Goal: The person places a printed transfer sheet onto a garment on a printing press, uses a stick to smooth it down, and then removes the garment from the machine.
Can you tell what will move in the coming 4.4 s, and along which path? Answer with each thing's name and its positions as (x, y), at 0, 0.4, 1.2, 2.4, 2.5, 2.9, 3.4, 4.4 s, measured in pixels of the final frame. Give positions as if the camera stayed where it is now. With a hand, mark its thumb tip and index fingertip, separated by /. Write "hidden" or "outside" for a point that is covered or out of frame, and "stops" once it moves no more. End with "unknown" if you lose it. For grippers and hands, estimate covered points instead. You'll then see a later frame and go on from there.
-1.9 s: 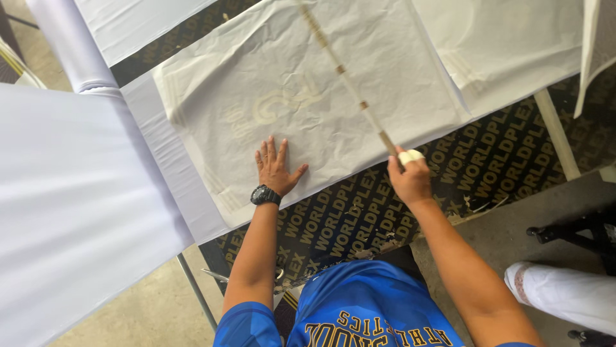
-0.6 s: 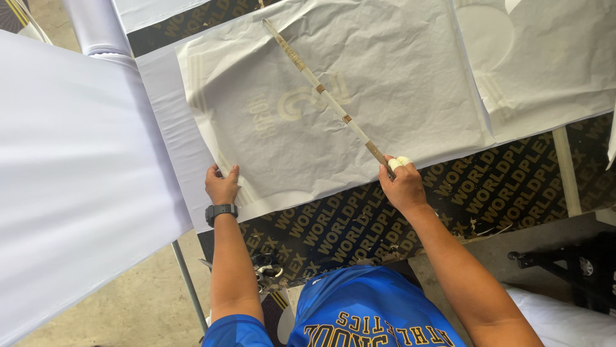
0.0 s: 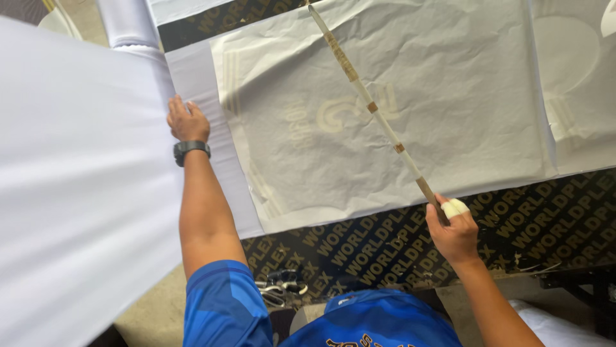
taped long stick: (385, 127) (378, 126) (373, 121) (536, 246) (537, 249) (538, 250) (533, 252) (467, 196)
printed transfer sheet, MOBAR 5: (375, 111) (375, 111) (375, 111) (429, 151) (428, 151) (433, 151) (450, 167) (420, 149)
left hand: (191, 104)/(178, 97) (182, 67)/(169, 60) (258, 118)/(237, 107) (291, 203)/(258, 195) (284, 201)/(264, 195) (280, 196)/(267, 192) (284, 194)/(280, 186) (280, 209)/(267, 199)
right hand: (428, 205)/(435, 193) (416, 204)/(424, 194) (413, 200)/(420, 190) (528, 326)/(541, 320) (528, 328)/(540, 321) (524, 329)/(535, 321) (523, 328)/(533, 319) (474, 273)/(482, 261)

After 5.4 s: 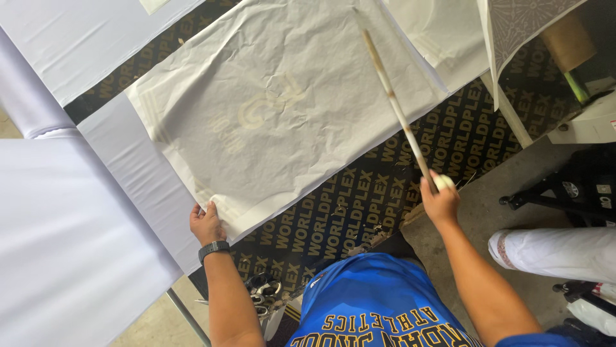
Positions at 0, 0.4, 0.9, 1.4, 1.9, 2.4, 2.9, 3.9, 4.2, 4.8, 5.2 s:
taped long stick: (398, 110) (435, 126) (459, 126) (363, 180) (408, 190) (404, 177) (399, 163) stops
printed transfer sheet, MOBAR 5: (284, 101) (291, 104) (286, 137) outside outside outside hidden outside outside outside outside
left hand: (211, 202)/(201, 201) (211, 199)/(199, 199) (169, 221)/(165, 211) (130, 336)/(101, 323) outside outside outside outside outside outside outside
right hand: (424, 180)/(430, 171) (470, 202)/(478, 196) (489, 203)/(497, 198) (428, 195)/(429, 184) (379, 251)/(361, 211) (430, 303)/(407, 304) outside (326, 329)/(323, 325) (324, 324)/(321, 321) (342, 326)/(339, 323) outside

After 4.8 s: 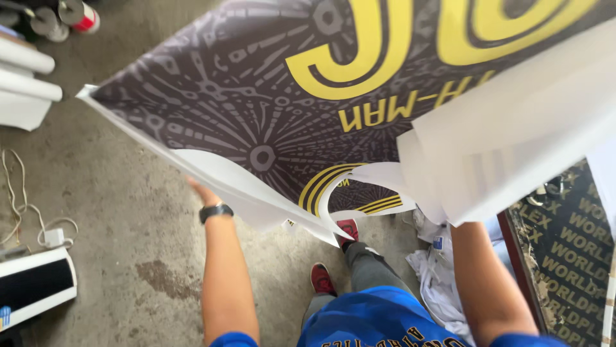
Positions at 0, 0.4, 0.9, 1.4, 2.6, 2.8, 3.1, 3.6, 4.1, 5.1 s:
printed transfer sheet, YA-MAN 29: (337, 82) (337, 82) (380, 21) (351, 18) (495, 9) (493, 22) (462, 40) outside (575, 159) outside
left hand: (197, 153)/(201, 154) (243, 87)/(210, 80) (279, 61)/(287, 55) (258, 59)/(264, 56) outside unknown
right hand: (466, 173)/(466, 171) (503, 85)/(516, 59) (558, 76)/(548, 47) (472, 35)/(479, 16) (540, 116)/(553, 27) (541, 99)/(587, 15) (545, 94)/outside (419, 114)/(427, 105) (453, 163)/(445, 151) outside

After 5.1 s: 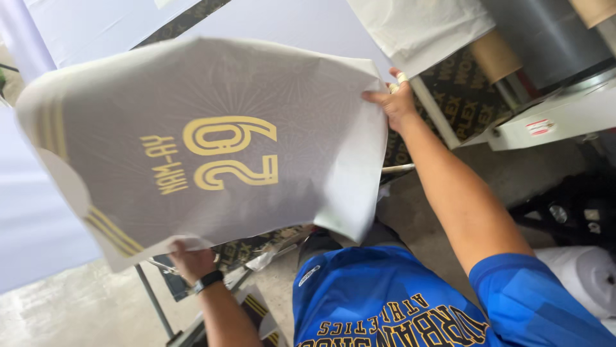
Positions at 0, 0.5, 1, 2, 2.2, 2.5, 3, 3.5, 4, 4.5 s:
printed transfer sheet, YA-MAN 29: (231, 149) (266, 148) (264, 140) (256, 102) (247, 100) (252, 99) (262, 93) (255, 85) (262, 64) outside
faded gray patterned transfer sheet: hidden hidden hidden hidden hidden hidden hidden (516, 30) (516, 30) (456, 19)
left hand: (173, 239)/(175, 239) (175, 179)/(148, 178) (270, 72)/(272, 55) (219, 36)/(220, 23) (279, 131)/(275, 112) (241, 179)/(235, 160) (193, 155)/(158, 157) (179, 151)/(166, 153) (192, 123)/(183, 120) (167, 5)/outside
right hand: (363, 96)/(390, 69) (367, 72)/(380, 70) (363, 57)/(366, 47) (372, 129)/(387, 127) (373, 124)/(384, 128) (385, 119)/(393, 112) (374, 123)/(381, 119) (368, 105)/(376, 98) (426, 78)/(421, 82) (468, 13)/(460, 17)

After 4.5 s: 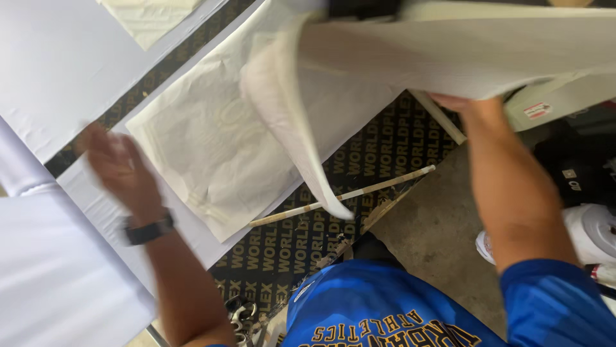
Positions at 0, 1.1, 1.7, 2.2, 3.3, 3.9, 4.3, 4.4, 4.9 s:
taped long stick: (342, 198) (342, 198) (342, 198) (342, 198) (487, 100) (514, 90) (501, 98) (488, 113) (440, 110)
faded gray patterned transfer sheet: (424, 58) (583, 212) (615, 228) outside hidden hidden hidden hidden hidden
black binder clip on a cord: (364, 8) (478, 170) (504, 63) (439, 11) (357, 17) outside hidden hidden hidden
left hand: (136, 145)/(91, 138) outside outside outside outside outside outside (440, 0)/outside (231, 194)/(196, 220)
right hand: (434, 49)/(426, 49) outside outside (468, 183)/(469, 173) (481, 180)/(472, 184) (512, 187)/(502, 177) (501, 195)/(498, 183) (492, 195)/(493, 184) (466, 185)/(466, 177)

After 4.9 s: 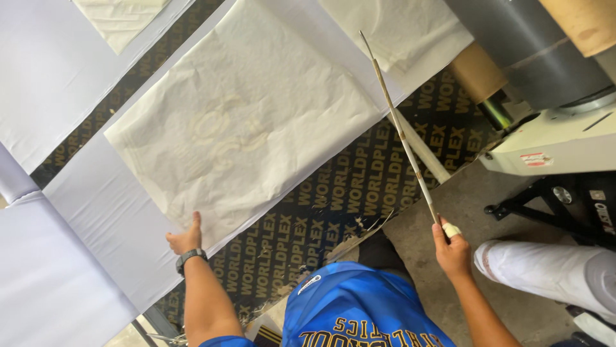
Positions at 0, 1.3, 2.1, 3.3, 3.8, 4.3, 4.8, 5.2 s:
taped long stick: (408, 149) (304, 174) (297, 151) (343, 130) (366, 127) (314, 124) (297, 201) (297, 201)
printed transfer sheet, YA-MAN 29: (241, 125) (222, 173) (209, 179) (250, 117) (255, 104) (237, 127) (222, 145) (224, 149)
left hand: (197, 209)/(163, 233) (158, 257)/(156, 254) (149, 270)/(149, 268) (201, 211)/(199, 211) (187, 189)/(187, 186) (175, 220)/(174, 217) (170, 243)/(169, 241) (173, 247)/(172, 245)
right hand: (435, 226)/(438, 216) (361, 220)/(365, 208) (353, 194)/(356, 181) (375, 204)/(382, 192) (389, 196)/(396, 185) (371, 192)/(373, 179) (351, 146)/(365, 138) (342, 131)/(356, 122)

